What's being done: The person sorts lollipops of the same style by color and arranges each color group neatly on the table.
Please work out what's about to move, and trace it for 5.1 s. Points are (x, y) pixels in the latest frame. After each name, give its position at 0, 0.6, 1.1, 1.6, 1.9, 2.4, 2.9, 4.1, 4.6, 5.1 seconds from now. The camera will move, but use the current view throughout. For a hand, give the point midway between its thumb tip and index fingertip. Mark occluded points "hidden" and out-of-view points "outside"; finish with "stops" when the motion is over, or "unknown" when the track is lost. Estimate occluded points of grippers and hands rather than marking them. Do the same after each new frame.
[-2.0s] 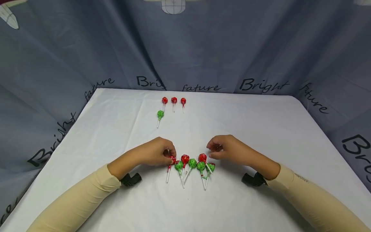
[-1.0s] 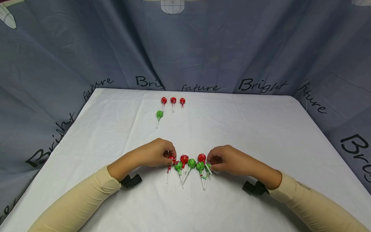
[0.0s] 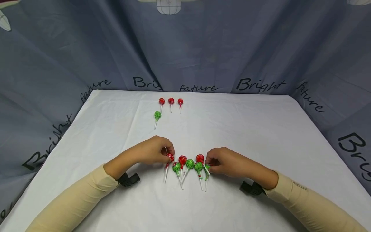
red lollipop: (170, 159) (179, 134) (188, 121) (189, 107) (190, 102) stops
left hand: (175, 159) (184, 134) (192, 120) (195, 107) (196, 102) (195, 100) (196, 100) (197, 100) (196, 115) (190, 135)

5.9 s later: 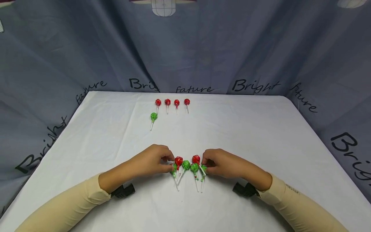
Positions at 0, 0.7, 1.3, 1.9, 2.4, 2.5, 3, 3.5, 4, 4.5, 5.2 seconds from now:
green lollipop: (204, 169) (204, 170) (204, 166) (203, 150) (192, 137) (189, 135) (175, 125) (168, 119) (165, 118) stops
right hand: (211, 169) (210, 170) (211, 164) (210, 149) (198, 136) (195, 134) (181, 124) (174, 117) (171, 117) stops

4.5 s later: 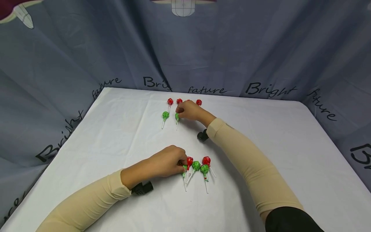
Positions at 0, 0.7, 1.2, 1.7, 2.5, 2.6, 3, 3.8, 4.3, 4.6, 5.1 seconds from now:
green lollipop: (184, 169) (184, 169) (185, 169) (186, 169) (185, 169) (185, 169) (185, 169) (185, 168) (183, 144) (185, 130) (190, 118)
left hand: (189, 170) (188, 170) (189, 170) (189, 170) (189, 171) (188, 171) (189, 170) (189, 168) (188, 145) (190, 131) (195, 118)
right hand: (182, 115) (182, 115) (188, 116) (194, 119) (205, 148) (207, 152) (211, 162) (213, 164) stops

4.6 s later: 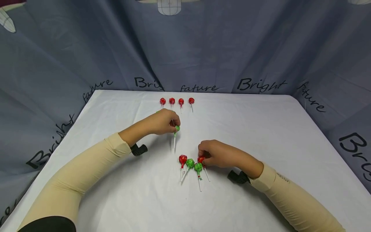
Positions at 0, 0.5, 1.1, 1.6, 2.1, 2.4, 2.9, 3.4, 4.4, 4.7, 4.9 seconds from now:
green lollipop: (177, 129) (182, 116) stops
red lollipop: (201, 160) (201, 161) (202, 160) (202, 160) (202, 160) (202, 160) (202, 160) (201, 160) (201, 159) (201, 155) (201, 151)
left hand: (182, 130) (187, 117) (189, 115) (189, 115) (189, 117) (190, 127) (190, 152) (189, 160) stops
right hand: (207, 162) (207, 162) (208, 162) (208, 162) (208, 162) (208, 162) (208, 161) (208, 161) (206, 160) (206, 156) (206, 152)

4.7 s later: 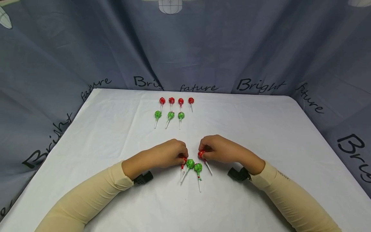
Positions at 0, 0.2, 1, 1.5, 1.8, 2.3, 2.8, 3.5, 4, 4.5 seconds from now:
red lollipop: (201, 155) (201, 151) (200, 127) (199, 108) (199, 102) stops
right hand: (206, 156) (206, 152) (205, 127) (204, 108) (204, 102) stops

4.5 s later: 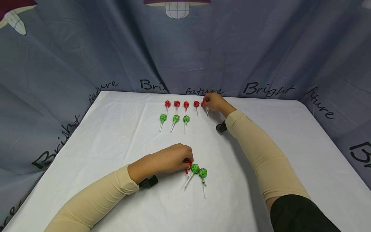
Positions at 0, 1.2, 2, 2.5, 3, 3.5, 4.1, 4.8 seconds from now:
red lollipop: (189, 166) (189, 166) (189, 166) (189, 165) (188, 166) (189, 165) (189, 165) (193, 137)
left hand: (193, 167) (193, 167) (194, 167) (195, 167) (194, 167) (194, 168) (194, 165) (199, 138)
right hand: (208, 103) (209, 103) (214, 103) (209, 129) (207, 168) (208, 175) stops

